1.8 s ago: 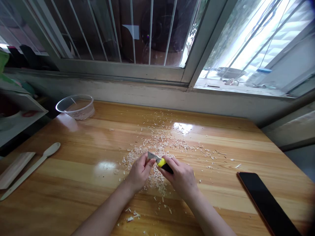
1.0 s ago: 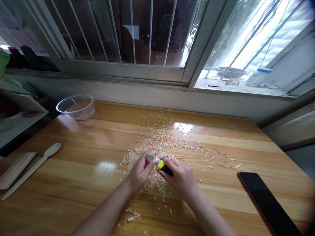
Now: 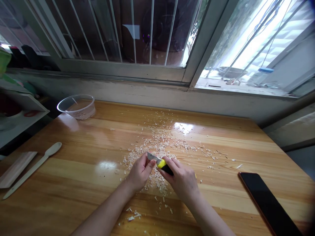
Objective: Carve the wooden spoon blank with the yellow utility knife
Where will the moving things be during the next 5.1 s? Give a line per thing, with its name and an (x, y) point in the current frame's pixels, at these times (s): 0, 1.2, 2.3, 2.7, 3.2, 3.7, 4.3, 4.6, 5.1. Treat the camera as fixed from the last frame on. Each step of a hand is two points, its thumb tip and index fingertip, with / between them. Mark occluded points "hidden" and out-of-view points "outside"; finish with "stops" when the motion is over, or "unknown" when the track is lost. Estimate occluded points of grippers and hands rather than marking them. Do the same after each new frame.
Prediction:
yellow and black utility knife: (162, 165) (162, 165) (162, 165) (171, 156) (172, 154) (171, 155) (177, 152) (169, 162) (166, 166)
short wooden spoon blank: (147, 163) (148, 164) (147, 164) (150, 169) (144, 167) (140, 166) (146, 169) (152, 169) (149, 168)
left hand: (154, 160)/(156, 159) (153, 160)/(155, 152) (154, 161)/(155, 158) (150, 152)/(160, 158) (146, 147)/(151, 153) (139, 144)/(143, 152) (152, 155)/(151, 156) (162, 174)/(159, 165) (158, 168)/(156, 167)
right hand: (161, 168)/(163, 159) (161, 168)/(163, 159) (161, 169)/(163, 160) (168, 159)/(169, 155) (170, 157)/(173, 154) (169, 158)/(171, 155) (175, 155)/(176, 149) (168, 164)/(169, 162) (162, 169)/(169, 168)

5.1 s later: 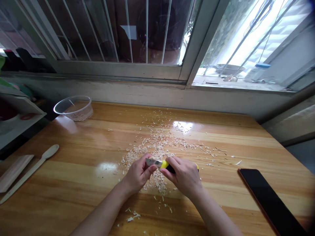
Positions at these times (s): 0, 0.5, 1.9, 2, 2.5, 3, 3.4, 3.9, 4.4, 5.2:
right hand: (160, 168)/(168, 167) (161, 168)/(164, 170) (158, 173)/(164, 173) (158, 173)/(164, 174) (159, 171)/(164, 172) (158, 172)/(163, 174) stops

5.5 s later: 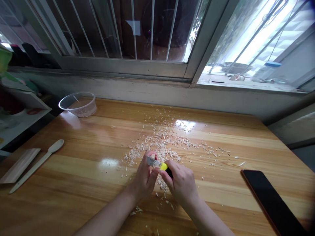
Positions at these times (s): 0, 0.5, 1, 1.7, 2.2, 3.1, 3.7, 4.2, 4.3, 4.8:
short wooden spoon blank: (153, 160) (151, 166) (151, 166) (151, 162) (151, 161) (150, 166) stops

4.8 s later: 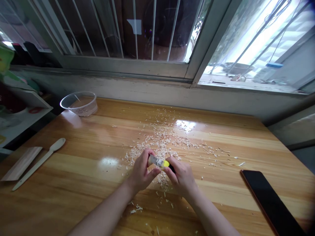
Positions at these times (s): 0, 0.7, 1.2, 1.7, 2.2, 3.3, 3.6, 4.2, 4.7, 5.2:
yellow and black utility knife: (166, 164) (165, 166) (163, 169) (163, 170) (164, 170) (174, 157) (176, 153) (181, 151) (173, 155) (168, 158)
short wooden spoon blank: (151, 167) (150, 168) (152, 162) (152, 163) (151, 164) (151, 173) (147, 170) (146, 165) (149, 165) (150, 166)
left hand: (160, 169)/(155, 159) (159, 169)/(155, 166) (159, 172)/(155, 165) (158, 173)/(155, 166) (157, 173)/(154, 167) (148, 155)/(156, 165) (147, 147)/(152, 158) (152, 150)/(152, 155) (161, 163)/(157, 157) (160, 159)/(156, 163)
right hand: (164, 166)/(166, 169) (163, 169)/(165, 171) (161, 172)/(163, 174) (162, 173)/(164, 175) (161, 173)/(163, 175) (173, 158)/(172, 161) (175, 155)/(175, 157) (180, 151)/(180, 153) (168, 157)/(173, 156) (163, 161)/(169, 160)

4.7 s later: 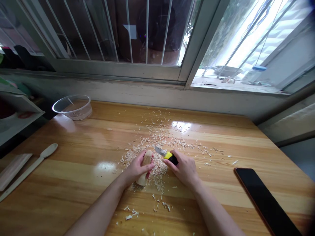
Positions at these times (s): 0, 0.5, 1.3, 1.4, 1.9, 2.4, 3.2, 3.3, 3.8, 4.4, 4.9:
yellow and black utility knife: (169, 156) (164, 160) (161, 165) (161, 164) (163, 162) (160, 165) (162, 163) (162, 163) (162, 162) (166, 160) (162, 166)
short wooden spoon blank: (145, 167) (146, 168) (147, 169) (147, 169) (147, 171) stops
right hand: (164, 158)/(169, 158) (159, 163)/(165, 162) (156, 168)/(164, 167) (156, 168)/(164, 166) (157, 166)/(164, 164) (155, 169)/(163, 166) (158, 167)/(163, 164) (157, 168)/(164, 165) (158, 167)/(164, 165) (160, 164)/(166, 163) (157, 170)/(164, 167)

